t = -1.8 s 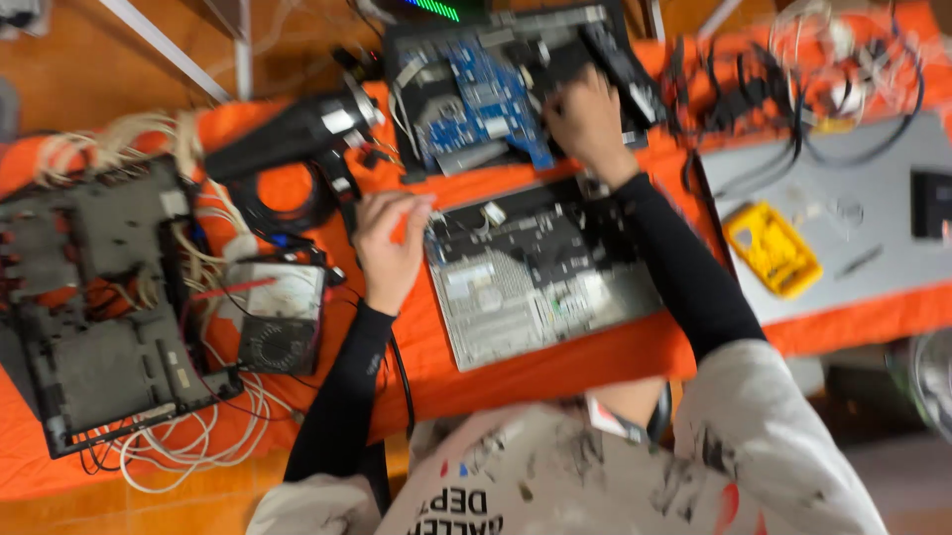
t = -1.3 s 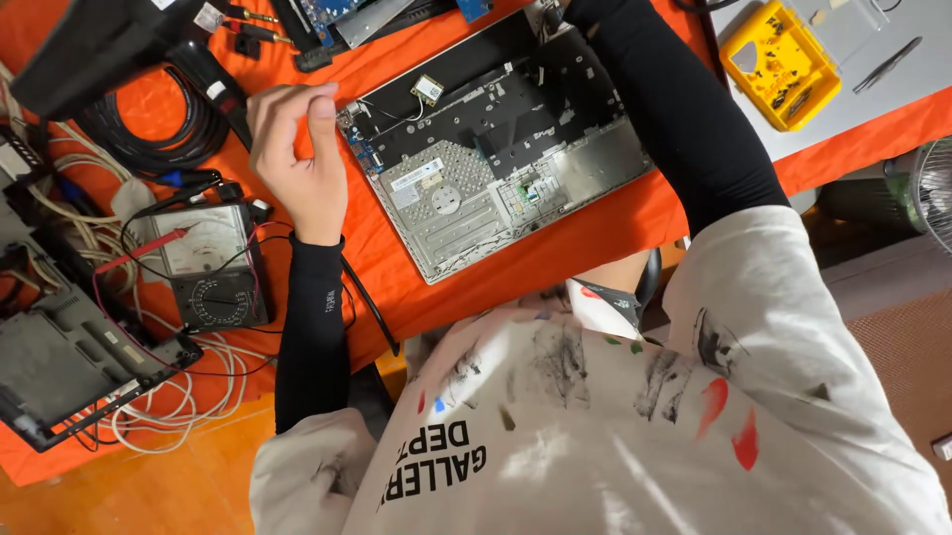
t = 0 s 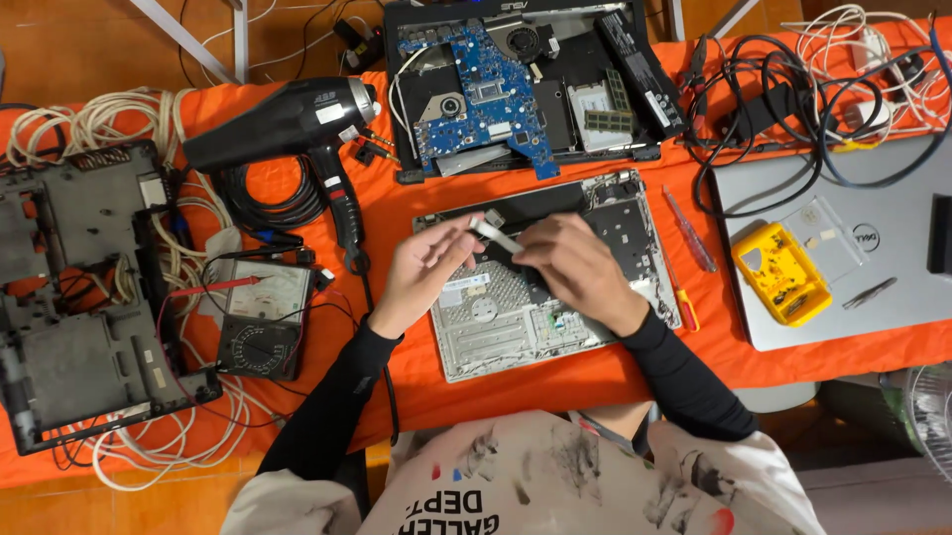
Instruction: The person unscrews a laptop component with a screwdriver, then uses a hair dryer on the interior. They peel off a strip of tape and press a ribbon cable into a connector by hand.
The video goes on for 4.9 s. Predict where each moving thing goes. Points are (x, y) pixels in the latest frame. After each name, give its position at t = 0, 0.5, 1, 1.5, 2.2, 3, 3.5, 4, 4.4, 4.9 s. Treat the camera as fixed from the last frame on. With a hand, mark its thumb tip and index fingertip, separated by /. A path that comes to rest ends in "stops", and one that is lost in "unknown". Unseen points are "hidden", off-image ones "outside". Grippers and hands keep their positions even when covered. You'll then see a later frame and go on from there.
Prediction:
black hair dryer: (297, 125) (297, 125) (297, 125) (297, 125) (297, 125) (297, 125) (345, 176) (338, 146) (715, 292) (883, 420)
short white ribbon cable: (500, 236) (504, 242) (491, 235) (483, 246) (483, 257) (522, 203) (522, 197) (545, 210) (545, 210) (532, 168)
left hand: (466, 241)/(474, 209) (468, 252)/(472, 242) (464, 239)/(469, 217) (476, 247)/(475, 244) (461, 265)/(450, 219) (455, 246)/(428, 191) (379, 174)/(332, 170) (396, 189)/(375, 195) (578, 321)/(558, 283) (525, 164)/(515, 149)
right hand: (527, 261)/(523, 254) (533, 251)/(530, 238) (503, 245)/(503, 224) (490, 257)/(489, 238) (485, 270)/(487, 253) (538, 215)/(534, 202) (561, 201)/(564, 191) (581, 206)/(576, 175) (603, 306)/(581, 272) (784, 401)/(769, 406)

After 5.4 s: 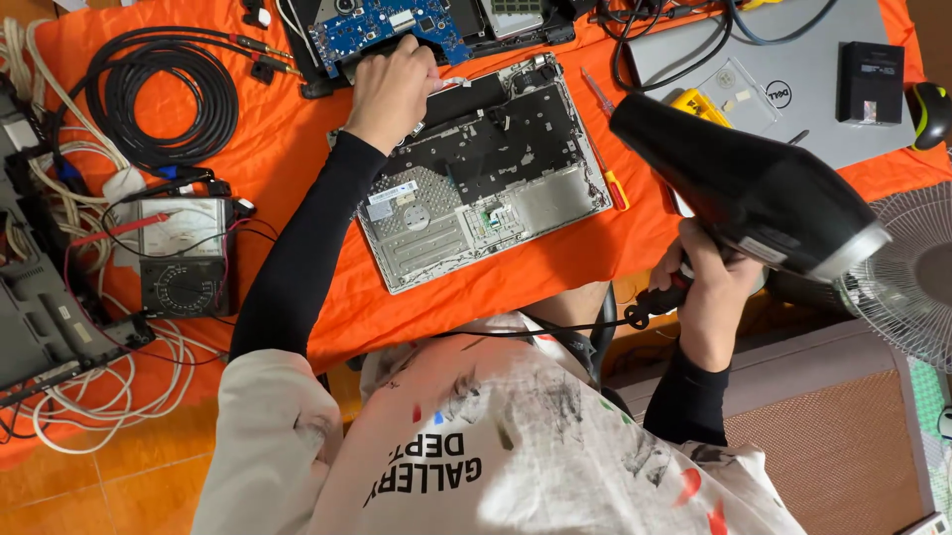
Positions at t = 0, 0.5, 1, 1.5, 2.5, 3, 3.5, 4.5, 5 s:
black hair dryer: (751, 193) (721, 185) (714, 172) (663, 143) (508, 172) (488, 205) (479, 218) (457, 190) (532, 169)
short white ribbon cable: (449, 83) (462, 84) (413, 47) (356, 63) (239, 94) (227, 95) (228, 91) (240, 97) (231, 89)
left hand: (440, 81)/(426, 80) (451, 80)/(457, 69) (401, 57)/(397, 61) (258, 97)/(281, 111) (224, 109)/(247, 92) (209, 108)/(233, 88) (207, 102)/(231, 84) (223, 111)/(238, 90) (209, 102)/(234, 84)
right hand: (697, 227)/(695, 230) (661, 219)/(666, 218) (664, 206)/(666, 211) (620, 186)/(624, 201) (492, 232)/(493, 234) (474, 261)/(476, 262) (467, 274)/(461, 265) (453, 245)/(455, 248) (509, 232)/(509, 239)

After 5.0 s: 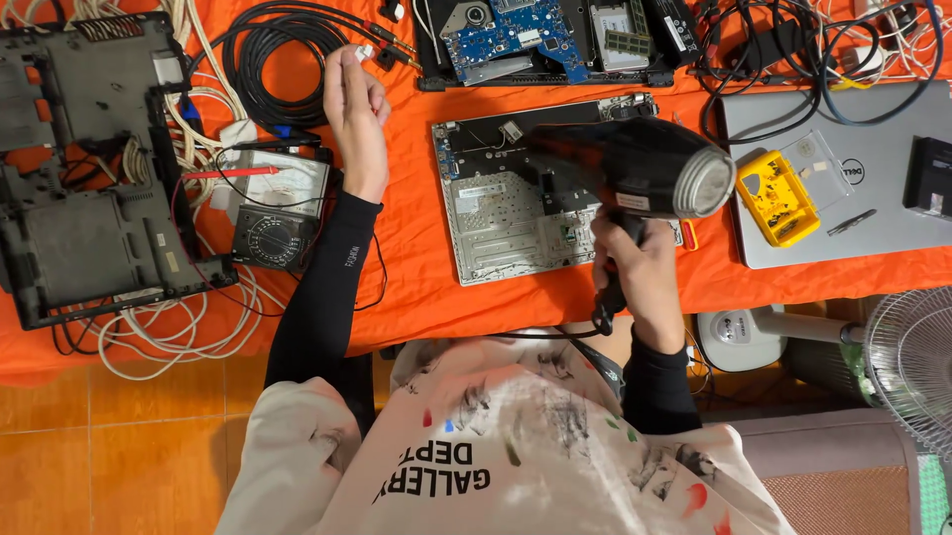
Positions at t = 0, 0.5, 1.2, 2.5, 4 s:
black hair dryer: (640, 168) (623, 205) (707, 232) (551, 251) (572, 201)
short white ribbon cable: (363, 52) (367, 52) (366, 49) (349, 27) (359, 16)
left hand: (344, 57)/(366, 49) (348, 59)/(371, 50) (353, 57)/(370, 48) (331, 31)/(352, 22) (342, 18)/(370, 34)
right hand: (596, 226)/(592, 234) (591, 258)/(589, 259) (663, 285)/(665, 284) (541, 309)/(534, 285) (543, 253)/(537, 247)

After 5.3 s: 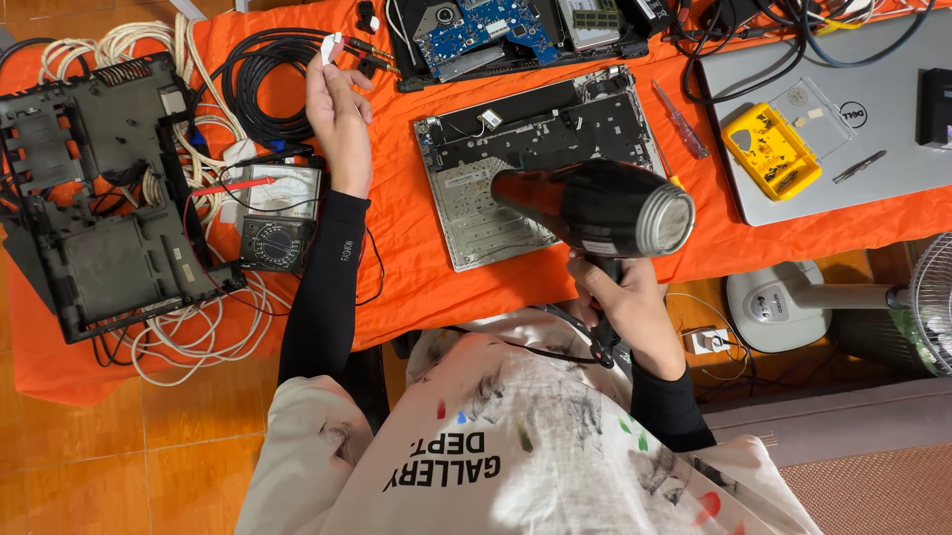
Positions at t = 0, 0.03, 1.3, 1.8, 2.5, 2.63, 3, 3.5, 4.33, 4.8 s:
black hair dryer: (602, 208) (604, 209) (770, 212) (752, 211) (723, 198) (730, 197) (768, 205) (755, 201) (740, 202) (684, 178)
short white ribbon cable: (330, 46) (331, 45) (343, 62) (357, 55) (346, 52) stops
left hand: (329, 67)/(340, 40) (329, 67)/(339, 40) (345, 72)/(353, 49) (347, 74)/(362, 54) (339, 70)/(355, 51) stops
right hand: (574, 264)/(573, 262) (578, 264)/(575, 260) (729, 271)/(729, 273) (708, 262)/(709, 263) (676, 248)/(674, 250) (683, 248)/(679, 249) (707, 251)/(706, 250) (697, 248)/(695, 243) (688, 252)/(689, 250) (642, 232)/(641, 233)

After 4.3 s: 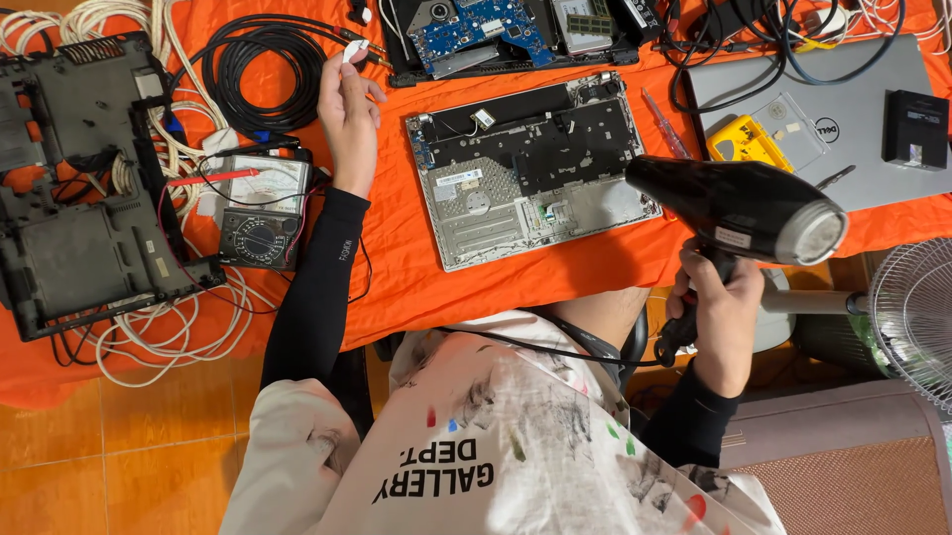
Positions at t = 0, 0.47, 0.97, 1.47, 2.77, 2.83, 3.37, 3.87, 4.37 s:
black hair dryer: (741, 208) (688, 183) (693, 168) (705, 163) (687, 169) stops
right hand: (690, 255)/(690, 253) (647, 235)/(645, 236) (643, 217)/(637, 217) (652, 211)/(652, 211) (641, 215)/(637, 213) stops

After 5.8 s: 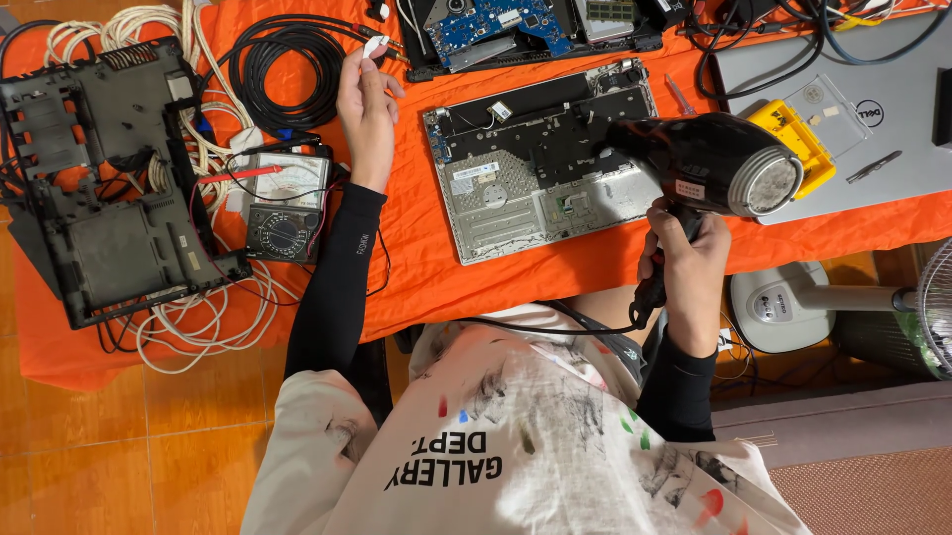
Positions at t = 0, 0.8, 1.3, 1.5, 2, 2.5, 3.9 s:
black hair dryer: (710, 163) (735, 144) (726, 110) (710, 106) (629, 142) (550, 150) (568, 148)
short white ribbon cable: (375, 45) (377, 61) (381, 72) (383, 72) (376, 68) (361, 61) hidden
left hand: (367, 63)/(385, 46) (367, 72)/(381, 85) (369, 73)/(367, 109) (372, 72)/(368, 112) (365, 71)/(370, 108) (347, 66)/(360, 104) (345, 81)/(359, 106)
right hand: (658, 213)/(655, 212) (678, 196)/(679, 198) (675, 163)/(675, 170) (664, 162)/(663, 168) (600, 202)/(597, 204) (534, 212)/(527, 216) (535, 214)/(534, 226)

